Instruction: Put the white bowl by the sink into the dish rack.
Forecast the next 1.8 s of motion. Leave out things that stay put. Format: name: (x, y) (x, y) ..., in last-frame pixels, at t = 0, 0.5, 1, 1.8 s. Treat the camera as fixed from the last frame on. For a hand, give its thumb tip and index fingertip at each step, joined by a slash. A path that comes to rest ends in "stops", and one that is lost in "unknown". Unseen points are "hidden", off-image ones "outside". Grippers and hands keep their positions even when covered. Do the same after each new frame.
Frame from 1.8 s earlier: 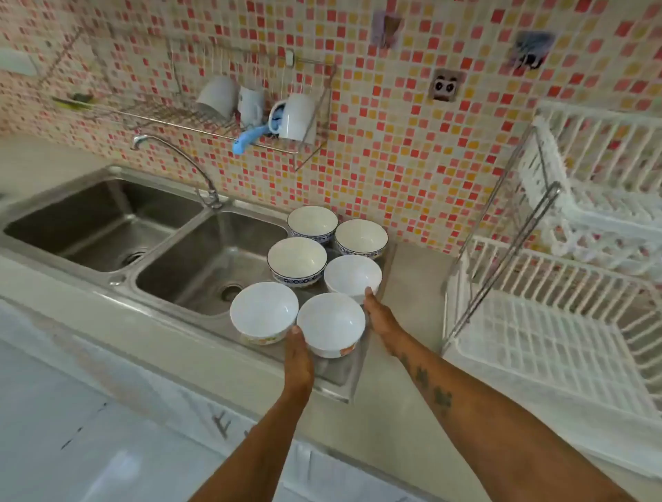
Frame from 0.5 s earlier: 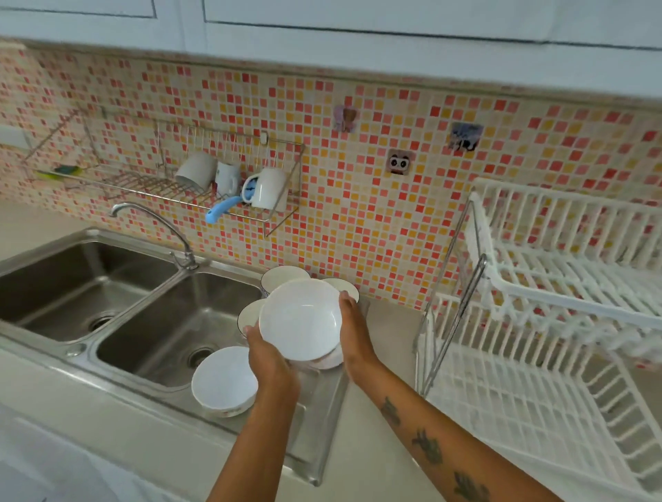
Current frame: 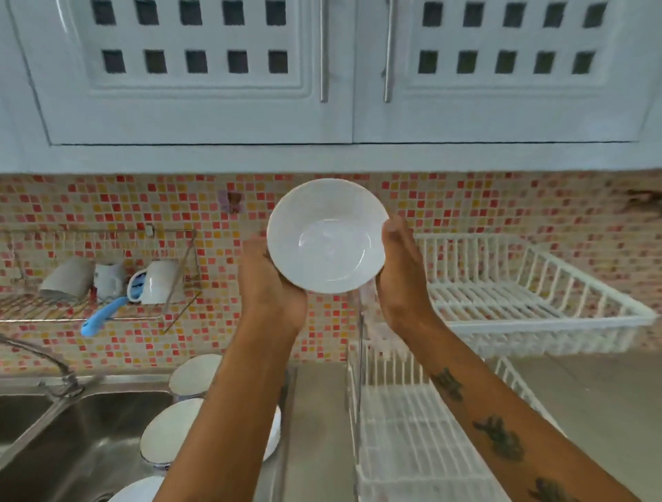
white bowl with colorful print: (328, 236) (526, 229) (534, 264) (536, 304)
left hand: (273, 236)/(293, 217) (495, 206)/(510, 223) (546, 278)/(522, 250) (526, 326)/(524, 283)
right hand: (384, 220)/(369, 216) (596, 219)/(582, 204) (571, 239)/(544, 272) (545, 281)/(552, 288)

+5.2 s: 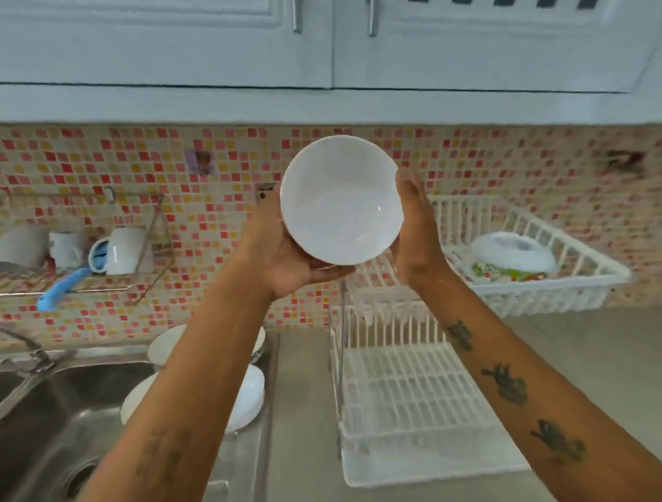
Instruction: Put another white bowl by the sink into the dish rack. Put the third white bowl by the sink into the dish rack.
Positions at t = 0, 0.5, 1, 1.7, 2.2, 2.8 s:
white bowl with cartoon print: (341, 200) (520, 192) (523, 240) (507, 254) stops
left hand: (301, 186)/(334, 194) (507, 181)/(487, 178) (517, 261)/(511, 221) (522, 267)/(479, 227) (465, 171)/(436, 163) (87, 306)/(129, 310)
right hand: (391, 173)/(372, 165) (585, 168)/(527, 202) (533, 206)/(524, 231) (525, 228)/(528, 241) (593, 193)/(569, 183) (211, 272)/(178, 285)

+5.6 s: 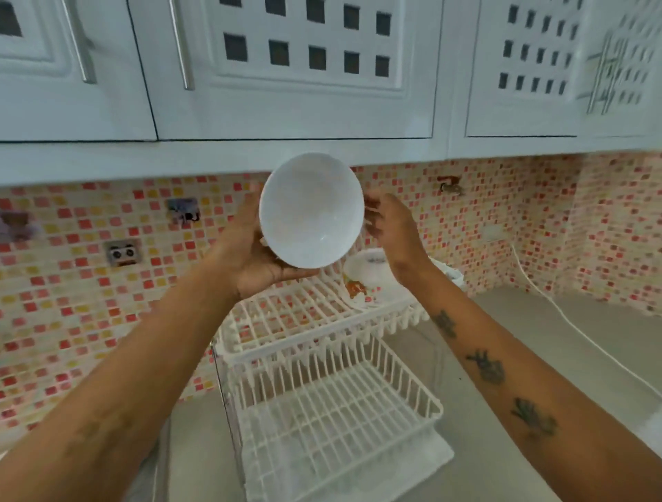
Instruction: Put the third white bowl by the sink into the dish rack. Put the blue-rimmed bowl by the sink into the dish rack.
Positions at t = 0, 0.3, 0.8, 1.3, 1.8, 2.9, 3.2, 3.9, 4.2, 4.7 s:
white bowl with bear print: (311, 210) (369, 209) (375, 258) (373, 272) (375, 273) hidden hidden hidden hidden hidden
left hand: (277, 194)/(297, 205) (369, 205)/(350, 200) (391, 270)/(368, 238) (365, 249)/(344, 248) (370, 253)/(348, 253) outside outside outside outside outside
right hand: (377, 192)/(351, 199) (431, 188)/(388, 214) (391, 218)/(391, 241) (389, 248)/(386, 253) (391, 245)/(391, 239) outside outside outside outside (11, 428)/(17, 433)

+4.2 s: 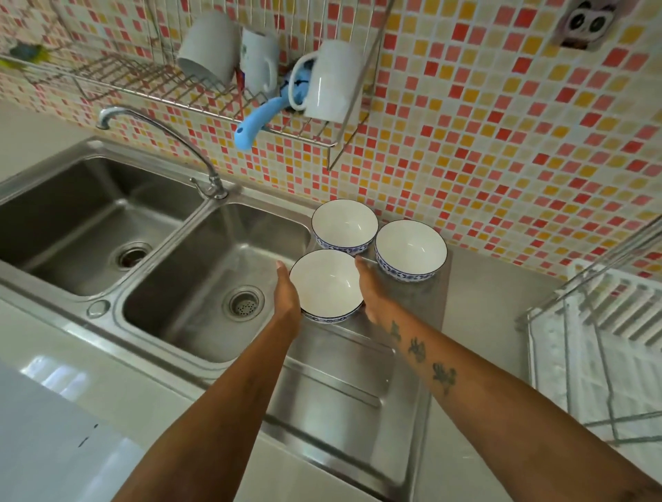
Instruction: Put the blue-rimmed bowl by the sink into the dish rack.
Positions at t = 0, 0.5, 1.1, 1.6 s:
blue-rimmed patterned bowl: (327, 286) (369, 245) outside outside
left hand: (278, 260)/(306, 267) (281, 227)/(327, 229) unknown
right hand: (354, 255)/(350, 263) (422, 209)/(404, 210) unknown

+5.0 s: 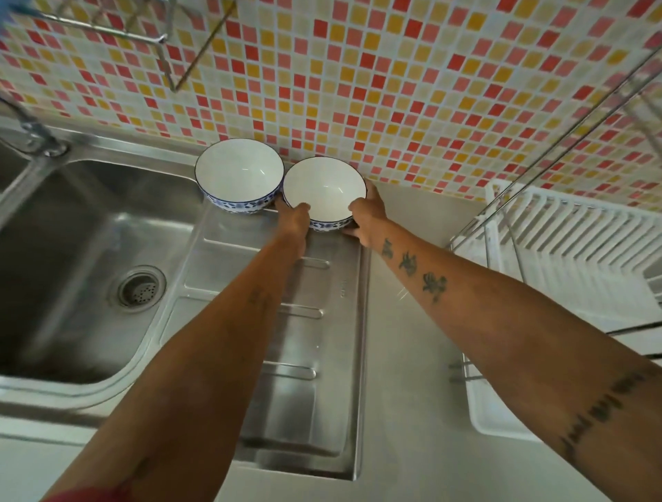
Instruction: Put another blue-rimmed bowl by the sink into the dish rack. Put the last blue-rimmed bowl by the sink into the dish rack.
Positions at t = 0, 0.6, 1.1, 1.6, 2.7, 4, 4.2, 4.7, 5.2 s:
blue-rimmed floral bowl: (324, 193) (336, 170) outside hidden outside outside outside outside outside
left hand: (310, 207)/(287, 192) (306, 181)/(304, 173) outside unknown
right hand: (353, 209)/(357, 180) (374, 201)/(383, 153) unknown

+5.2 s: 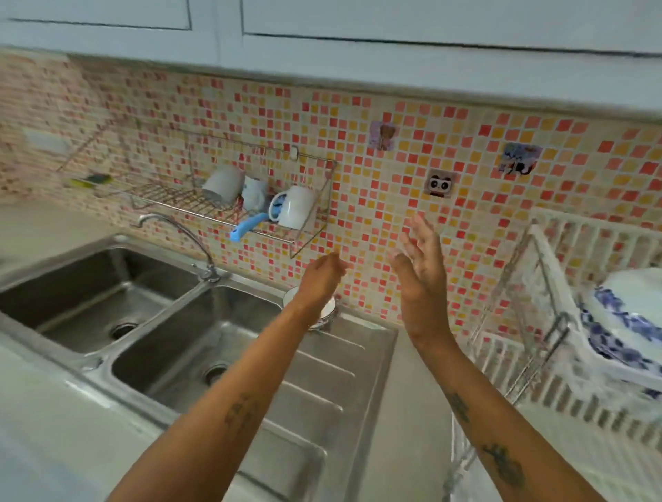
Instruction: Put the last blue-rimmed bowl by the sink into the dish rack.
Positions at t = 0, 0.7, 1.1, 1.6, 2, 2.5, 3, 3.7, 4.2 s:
blue-rimmed floral bowl: (313, 308) (313, 308) (308, 305) (323, 303) (364, 274) (595, 226) outside outside outside
left hand: (336, 253)/(352, 269) (271, 300)/(279, 304) (293, 311)/(290, 303) (303, 319)/(306, 302) (307, 251)/(339, 279) (522, 156)/(563, 213) outside outside outside/(661, 251)
right hand: (389, 247)/(407, 213) (327, 296)/(329, 300) (324, 309)/(329, 300) (345, 312)/(345, 290) (397, 290)/(398, 256) outside outside outside outside

